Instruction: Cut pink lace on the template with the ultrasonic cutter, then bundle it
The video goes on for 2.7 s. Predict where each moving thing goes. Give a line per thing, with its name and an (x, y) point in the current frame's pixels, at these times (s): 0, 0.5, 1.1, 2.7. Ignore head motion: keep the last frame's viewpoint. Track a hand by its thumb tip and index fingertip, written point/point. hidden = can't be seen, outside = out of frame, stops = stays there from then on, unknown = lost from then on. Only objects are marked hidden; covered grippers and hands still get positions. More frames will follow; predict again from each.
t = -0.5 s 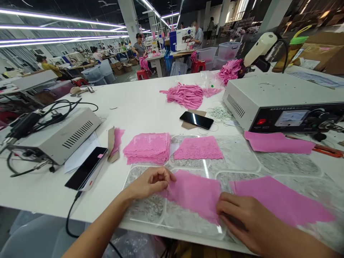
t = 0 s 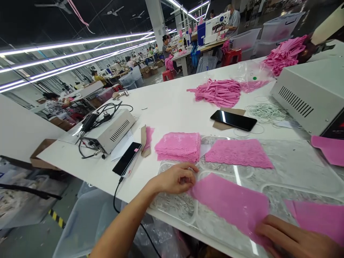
pink lace piece: (320, 219) (320, 219) outside outside
pink lace piece: (231, 203) (228, 200) (203, 182) (203, 182)
left hand: (189, 187)/(194, 190) (191, 198)/(204, 191) (263, 213)/(282, 208) outside

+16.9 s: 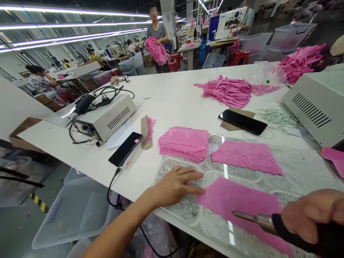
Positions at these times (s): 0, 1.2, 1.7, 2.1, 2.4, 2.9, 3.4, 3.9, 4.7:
black handheld ultrasonic cutter: hidden hidden hidden hidden (247, 193) (281, 188) (319, 181) (317, 174) (307, 172)
left hand: (181, 186)/(202, 193) (186, 190)/(203, 195) (186, 191)/(200, 199) (181, 192)/(198, 198) (182, 192)/(198, 200) (182, 192)/(197, 199) (198, 194)/(210, 193) (214, 197)/(223, 190) (217, 198)/(225, 191)

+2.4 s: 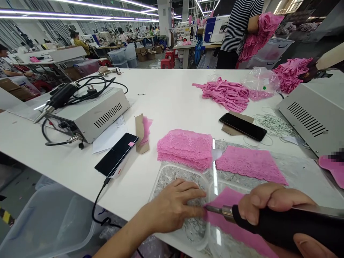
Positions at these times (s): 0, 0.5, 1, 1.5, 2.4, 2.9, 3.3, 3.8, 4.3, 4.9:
black handheld ultrasonic cutter: (288, 226) (328, 219) outside outside outside outside outside outside (332, 204) (316, 209)
left hand: (185, 206)/(204, 215) (185, 206)/(203, 214) (207, 211)/(220, 210) (223, 212)/(231, 204) (226, 213)/(234, 205) (231, 221)/(234, 204) (232, 222)/(233, 204) (231, 223)/(234, 204) (210, 238)/(212, 220) (209, 243)/(211, 221)

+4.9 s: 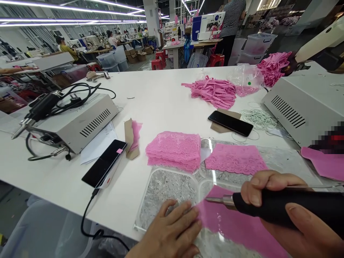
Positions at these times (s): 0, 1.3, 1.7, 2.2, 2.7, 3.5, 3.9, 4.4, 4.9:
black handheld ultrasonic cutter: (288, 206) outside outside outside outside outside hidden hidden hidden
left hand: (199, 247)/(201, 224) (203, 223)/(208, 214) (212, 211)/(224, 200) (210, 209)/(222, 198) (210, 209)/(222, 199) (253, 233)/(261, 225) (278, 238)/(276, 216) (277, 237)/(275, 215) (282, 241)/(276, 216)
right hand: (286, 196)/(272, 188) outside outside/(337, 188) outside/(330, 186) outside outside outside outside outside

